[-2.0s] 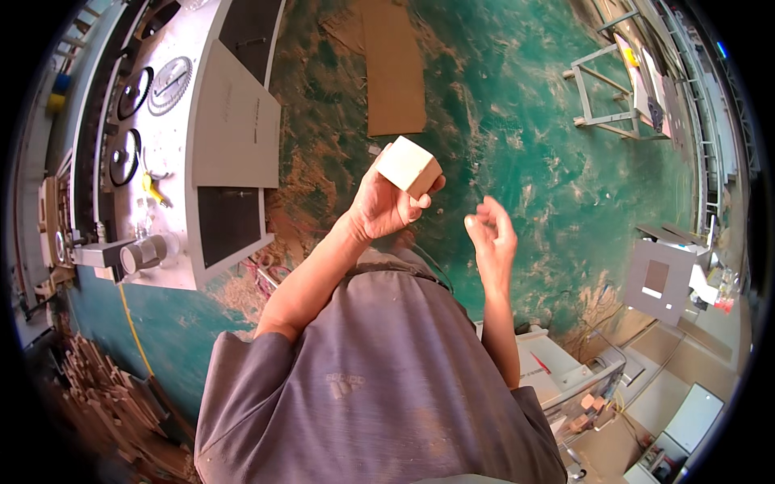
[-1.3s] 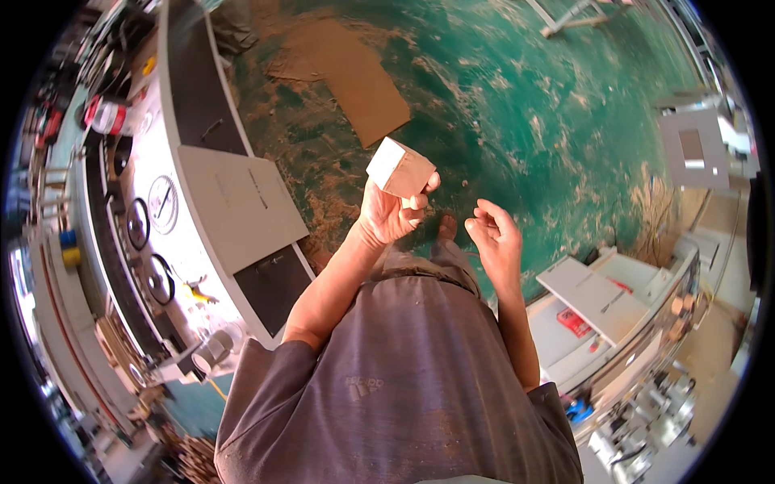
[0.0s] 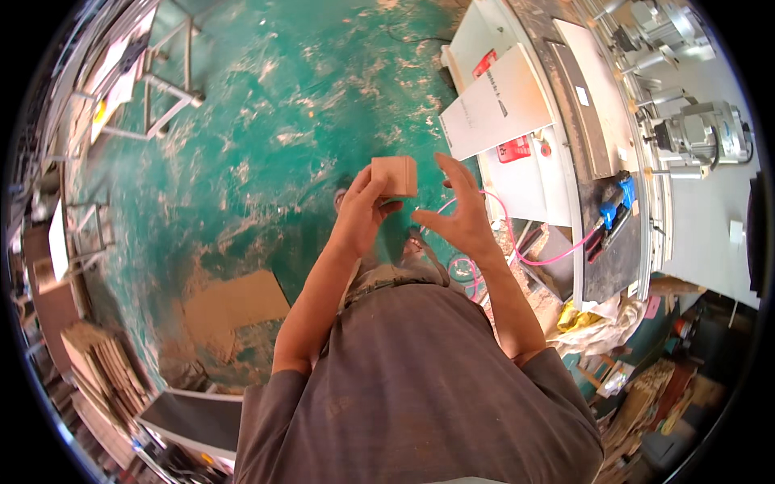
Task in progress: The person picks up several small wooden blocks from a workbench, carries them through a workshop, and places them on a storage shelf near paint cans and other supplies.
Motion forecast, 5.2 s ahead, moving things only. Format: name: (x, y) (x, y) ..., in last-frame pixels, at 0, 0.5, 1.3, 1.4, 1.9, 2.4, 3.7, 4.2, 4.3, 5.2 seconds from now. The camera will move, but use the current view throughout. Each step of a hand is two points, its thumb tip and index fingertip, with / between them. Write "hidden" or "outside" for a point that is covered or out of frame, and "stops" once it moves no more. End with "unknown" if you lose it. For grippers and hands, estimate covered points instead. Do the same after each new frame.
small wooden block: (394, 177) (442, 119) (533, 79) (546, 67) (587, 11) outside outside outside outside outside
left hand: (379, 170)/(392, 161) (440, 107)/(446, 108) (535, 67)/(534, 79) (549, 56)/(549, 69) outside/(593, 9) outside outside unknown
right hand: (420, 211)/(441, 157) (435, 144)/(469, 111) (527, 89)/(553, 84) (540, 79)/(567, 75) outside outside unknown

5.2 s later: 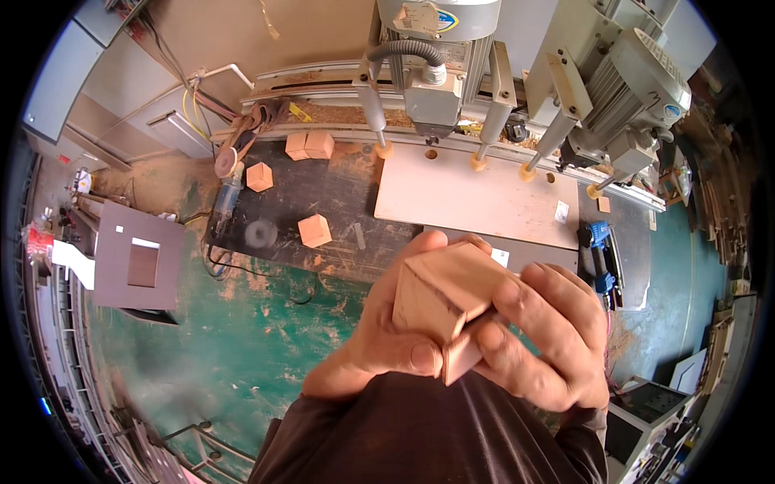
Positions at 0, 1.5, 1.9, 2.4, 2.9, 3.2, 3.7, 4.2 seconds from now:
small wooden block: (451, 302) (413, 278) (421, 307) (444, 345) (411, 357) (356, 299) (304, 226) (307, 226)
left hand: (422, 368)/(443, 229) (431, 285)/(418, 252) (416, 291)/(425, 273) (458, 356)/(452, 328) (412, 356)/(419, 336) (326, 316)/(328, 301) (258, 273)/(257, 264) (317, 252)/(299, 223)
right hand: (473, 346)/(477, 332) (420, 311)/(441, 258) (417, 338)/(444, 288) (439, 369)/(461, 332) (409, 374)/(429, 339) (365, 316)/(375, 279) (323, 233)/(309, 208) (323, 232)/(308, 207)

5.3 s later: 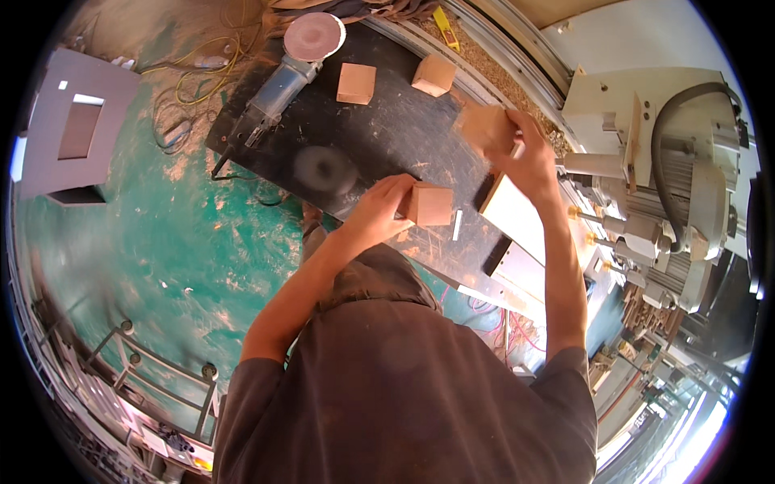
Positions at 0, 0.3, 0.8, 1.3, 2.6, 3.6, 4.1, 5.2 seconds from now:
small wooden block: (430, 204) (419, 200) (415, 200) (422, 201) stops
small wooden block: (484, 128) (459, 207) (443, 208) stops
small wooden block: (434, 75) (434, 75) (434, 75) (434, 75) (481, 219) hidden hidden (467, 219)
small wooden block: (356, 83) (356, 83) (356, 83) (356, 83) (443, 136) (488, 217) (503, 231) (503, 231)
left hand: (412, 217)/(416, 183) (412, 213)/(416, 177) (414, 210)/(418, 178) (375, 178)/(375, 148) (441, 173)/(430, 82) (463, 232)/(499, 202) (458, 125)/(456, 100) (406, 157)/(410, 160)
right hand: (492, 151)/(505, 114) (478, 224)/(481, 183) (463, 223)/(461, 184) (464, 132)/(472, 89) (488, 239)/(497, 189) (480, 244)/(498, 216) (431, 214)/(423, 203) (391, 202)/(430, 198)

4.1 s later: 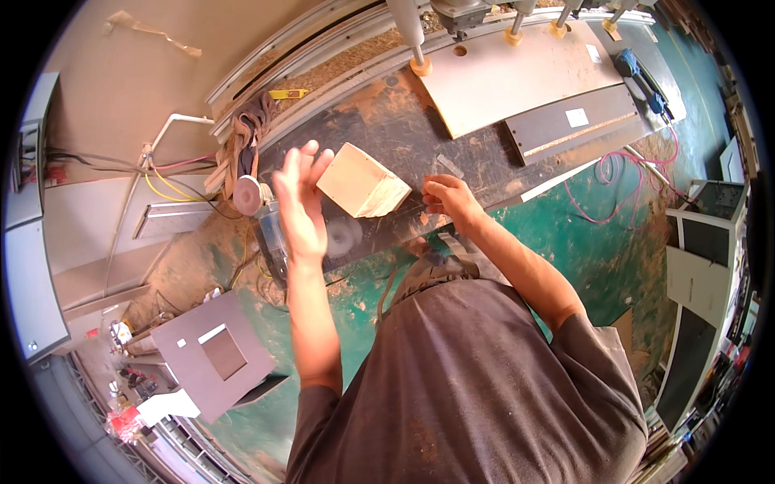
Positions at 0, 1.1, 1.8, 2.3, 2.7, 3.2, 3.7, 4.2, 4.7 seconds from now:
corded angle grinder: (271, 232) (271, 232) (280, 225) (276, 326) (256, 353) (275, 353) (260, 362) stops
round reddish sanding disc: (247, 195) (247, 195) (253, 195) (239, 306) (232, 325) (244, 330) (234, 341) (221, 349) (227, 352)
left hand: (281, 178)/(299, 144) (364, 178)/(376, 172) (293, 228)/(277, 225) (287, 321)/(270, 306) (260, 353)/(268, 325) (261, 334)/(285, 317) (252, 346)/(269, 326) stops
right hand: (427, 183)/(422, 180) (399, 206)/(417, 174) (403, 293)/(401, 278) (234, 294)/(235, 277) (238, 307)/(242, 296) (240, 318)/(241, 306) (235, 320)/(232, 313) (225, 331)/(216, 328) (232, 334)/(225, 331)

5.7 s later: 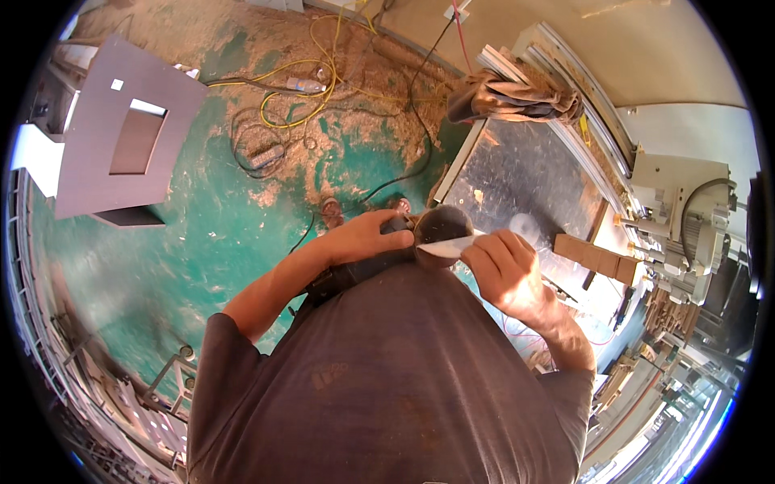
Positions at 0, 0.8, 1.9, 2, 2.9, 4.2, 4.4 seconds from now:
corded angle grinder: (369, 257) (359, 244) (355, 254) (356, 253) (330, 254) (248, 142) (262, 137)
round reddish sanding disc: (448, 248) (424, 186) (415, 192) (413, 192) (383, 193) (224, 107) (237, 114)
left hand: (409, 234)/(396, 217) (379, 192)/(387, 209) (380, 201)/(387, 213) (383, 205)/(385, 212) (362, 244)/(354, 208) (244, 125)/(262, 144) (254, 125)/(270, 147)
right hand: (478, 261)/(477, 251) (454, 182)/(453, 183) (437, 189)/(441, 177) (438, 187)/(445, 172) (554, 107)/(560, 25) (420, 38)/(419, 42) (447, 37)/(449, 45)

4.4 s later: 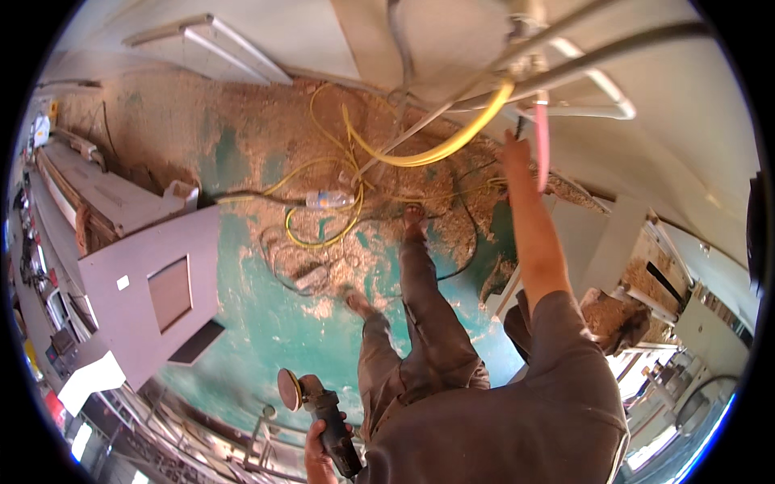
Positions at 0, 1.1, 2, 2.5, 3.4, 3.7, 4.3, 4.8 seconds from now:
corded angle grinder: (327, 417) (274, 369) outside (529, 482) (579, 456) (589, 460) (625, 443) (630, 426)
round reddish sanding disc: (288, 388) (232, 334) outside outside (563, 470) (572, 475) (610, 454) (617, 434)
left hand: (318, 421)/(334, 410) (269, 381)/(285, 353) outside (522, 482)/(538, 481) (581, 455)/(583, 455) (590, 458)/(591, 460) (623, 443)/(629, 442) (633, 424)/(633, 425)
right hand: (498, 132)/(500, 140) (329, 364)/(318, 342) (454, 460)/(455, 458) outside (581, 479)/(582, 478) (588, 459)/(586, 457) (607, 443)/(607, 440) (631, 440)/(629, 442)

